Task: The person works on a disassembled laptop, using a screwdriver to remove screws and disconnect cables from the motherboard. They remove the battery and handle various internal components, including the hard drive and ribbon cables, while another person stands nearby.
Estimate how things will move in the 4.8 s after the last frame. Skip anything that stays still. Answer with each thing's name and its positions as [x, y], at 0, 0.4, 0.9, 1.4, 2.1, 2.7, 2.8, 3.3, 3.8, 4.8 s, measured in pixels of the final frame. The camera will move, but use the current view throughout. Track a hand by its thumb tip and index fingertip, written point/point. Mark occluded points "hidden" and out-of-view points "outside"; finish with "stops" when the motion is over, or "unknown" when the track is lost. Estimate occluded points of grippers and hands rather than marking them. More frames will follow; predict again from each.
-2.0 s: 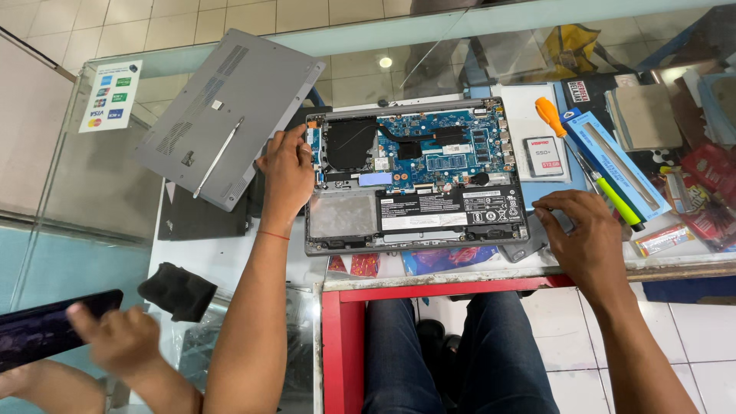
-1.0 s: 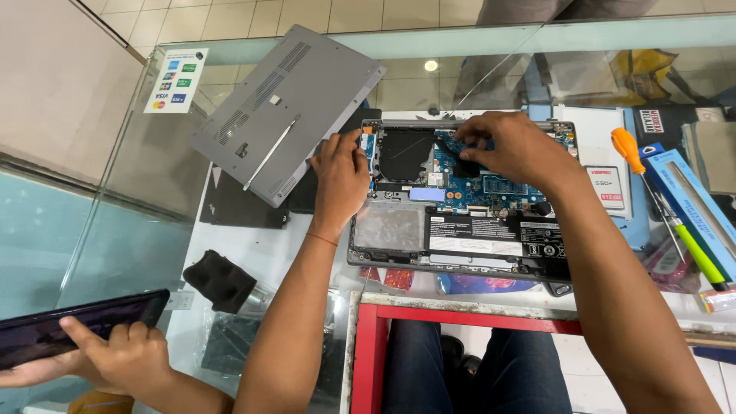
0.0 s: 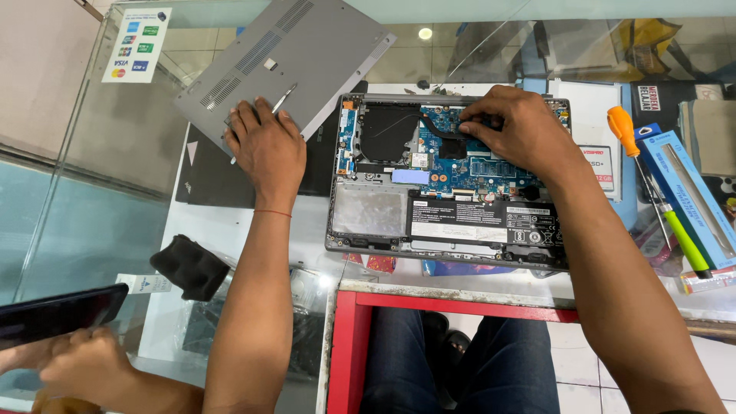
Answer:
left hand: [280, 112]/[257, 101] [279, 111]/[258, 99] [280, 113]/[260, 101] [286, 114]/[259, 92] [490, 197]/[489, 196] [484, 196]/[478, 200] [484, 197]/[480, 200] [483, 201]/[479, 204] [485, 202]/[482, 204] [490, 202]/[478, 209]
right hand: [465, 127]/[464, 116] [467, 118]/[467, 110] [489, 96]/[487, 92] [482, 110]/[479, 104] [462, 142]/[466, 121] [470, 135]/[475, 127] [478, 137]/[480, 133] [506, 209]/[501, 198] [499, 202]/[492, 197] [498, 197]/[492, 198]

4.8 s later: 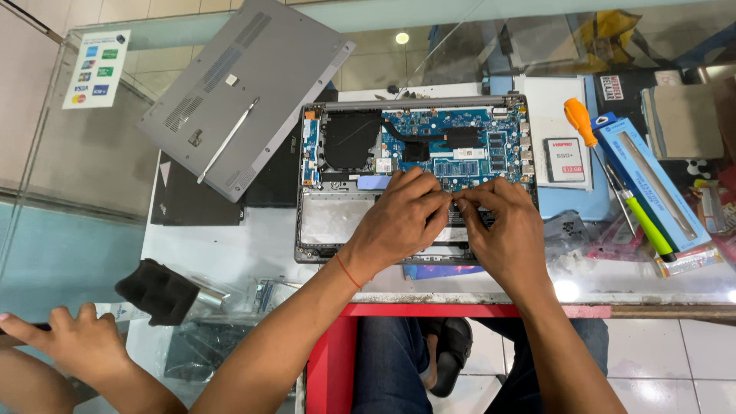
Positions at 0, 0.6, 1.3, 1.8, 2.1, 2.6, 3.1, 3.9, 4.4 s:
green-handled screwdriver: [639, 213] [639, 213] [639, 213] [639, 213] [639, 213] [639, 213] [644, 208] [556, 237] hidden
left hand: [452, 204]/[442, 212] [445, 194]/[444, 202] [447, 199]/[438, 206] [441, 198]/[444, 196] [444, 206]/[445, 202] [448, 187]/[441, 193] [439, 178]/[433, 187] [548, 269]/[581, 259] [622, 192]/[640, 175]
right hand: [461, 198]/[455, 199] [463, 198]/[456, 199] [463, 198]/[457, 200] [467, 198]/[457, 198] [458, 201]/[453, 198] [515, 180]/[508, 170] [636, 211]/[650, 205] [565, 223]/[554, 201] [544, 215]/[550, 198]

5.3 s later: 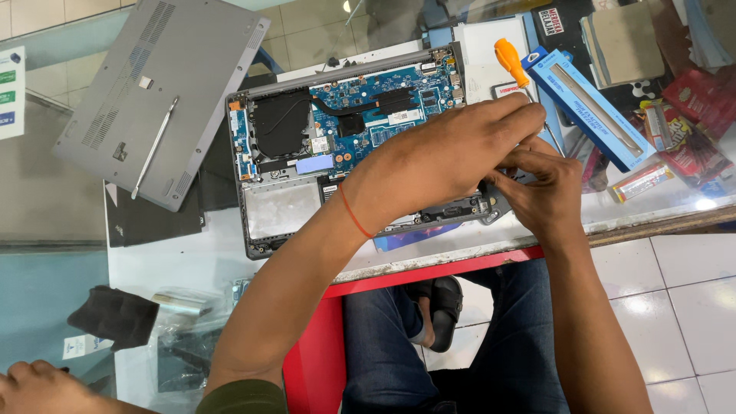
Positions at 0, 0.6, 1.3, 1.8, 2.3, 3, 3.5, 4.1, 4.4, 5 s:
green-handled screwdriver: hidden hidden hidden hidden hidden [348, 121] [301, 163] [297, 163] hidden hidden
left hand: [485, 155]/[513, 153] [498, 132]/[484, 153] [510, 131]/[513, 133] [513, 136]/[531, 131] [538, 138]/[501, 113] [386, 112]/[356, 106] [309, 140]/[286, 153] [302, 149]/[298, 149] [304, 153]/[300, 155] [308, 164]/[308, 164]
right hand: [479, 168]/[487, 164] [488, 164]/[487, 168] [481, 171]/[498, 139] [494, 162]/[500, 159] [482, 180]/[488, 171] [504, 162]/[499, 154] [411, 156]/[410, 147] [317, 172]/[324, 169] [315, 176]/[325, 174] [319, 174]/[330, 170]

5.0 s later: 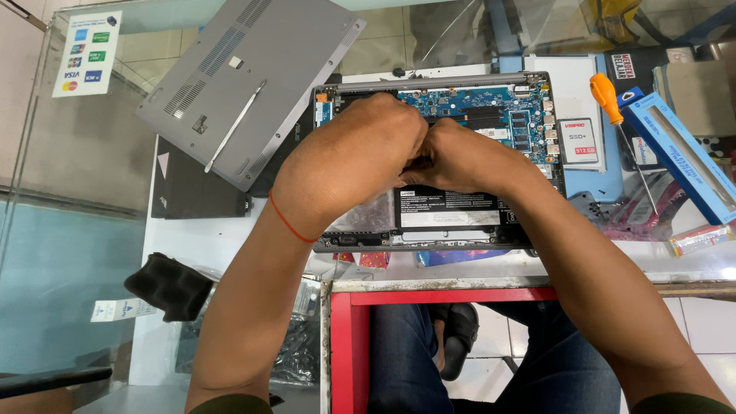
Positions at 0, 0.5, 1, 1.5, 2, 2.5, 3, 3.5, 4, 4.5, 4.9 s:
left hand: [397, 165]/[398, 165] [409, 165]/[407, 152] [389, 165]/[392, 163] [379, 170]/[384, 170] [386, 173]/[403, 154] [394, 164]/[414, 146] [398, 165]/[426, 142] [394, 146]/[413, 129] [405, 159]/[424, 133] [407, 159]/[403, 146] [383, 147]/[370, 150]
right hand: [397, 177]/[408, 175] [413, 178]/[420, 173] [403, 177]/[409, 178] [390, 188]/[401, 181] [401, 178]/[407, 171] [405, 177]/[414, 172] [403, 177]/[407, 170] [404, 184]/[402, 169] [403, 179]/[406, 171] [397, 189]/[393, 175] [402, 172]/[405, 167]

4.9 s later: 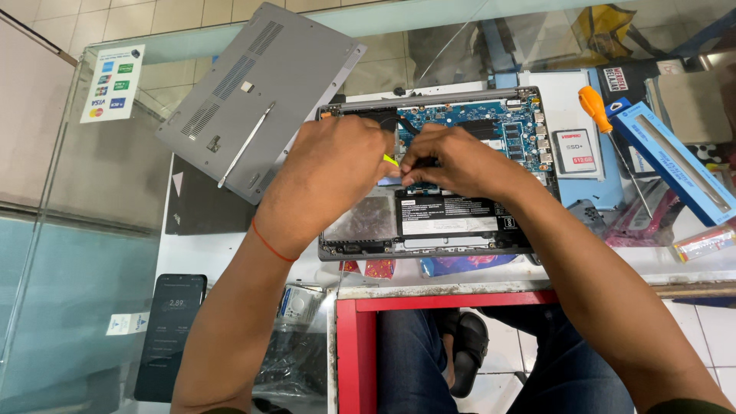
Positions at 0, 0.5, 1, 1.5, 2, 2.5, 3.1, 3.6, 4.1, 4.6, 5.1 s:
green-handled screwdriver: [389, 160] [403, 167] [420, 199] [423, 199] [430, 183] [444, 176] [417, 165] [415, 165] [420, 171] stops
black laptop battery: [460, 214] [460, 214] [460, 214] [470, 215] [471, 204] [503, 198] [673, 139] [672, 145] [564, 62] [521, 49] [520, 54]
left hand: [382, 160]/[370, 162] [390, 193]/[368, 193] [414, 248]/[414, 193] [412, 246]/[406, 197] [414, 232]/[421, 178] [435, 215]/[458, 165] [437, 165]/[436, 123] [429, 165]/[432, 125] [432, 161]/[431, 130] stops
right hand: [401, 183]/[404, 178] [527, 161]/[525, 159] [578, 219]/[581, 211] [582, 220]/[576, 211] [588, 216]/[590, 209] [547, 232]/[573, 168] [689, 188]/outside [691, 191]/[735, 169] [587, 93]/[627, 67] [546, 77]/[576, 46] [545, 82]/[571, 56]

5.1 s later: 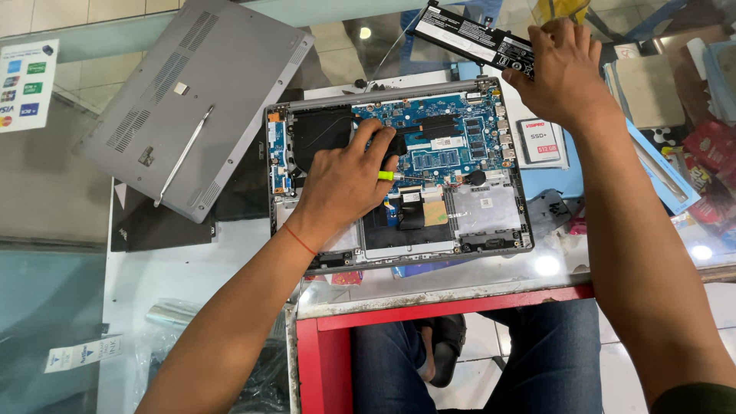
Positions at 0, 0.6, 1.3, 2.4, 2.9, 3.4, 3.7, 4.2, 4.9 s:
green-handled screwdriver: [386, 175] [386, 177] [429, 206] [427, 203] [426, 199] [429, 199] [428, 200] [427, 200] [424, 169]
left hand: [395, 159]/[390, 133] [399, 154]/[395, 138] [436, 194]/[442, 187] [426, 199]/[430, 206] [424, 196]/[428, 202] [427, 190]/[439, 191] [422, 193]/[439, 191] [424, 198]/[432, 201] [436, 189]/[419, 165]
right hand: [507, 71]/[532, 42] [460, 186]/[454, 186] [472, 191]/[449, 186] [478, 196]/[451, 190] [474, 188]/[450, 186] [474, 190]/[455, 195] [477, 176]/[454, 181] [476, 180]/[452, 184] [470, 152]/[468, 175]

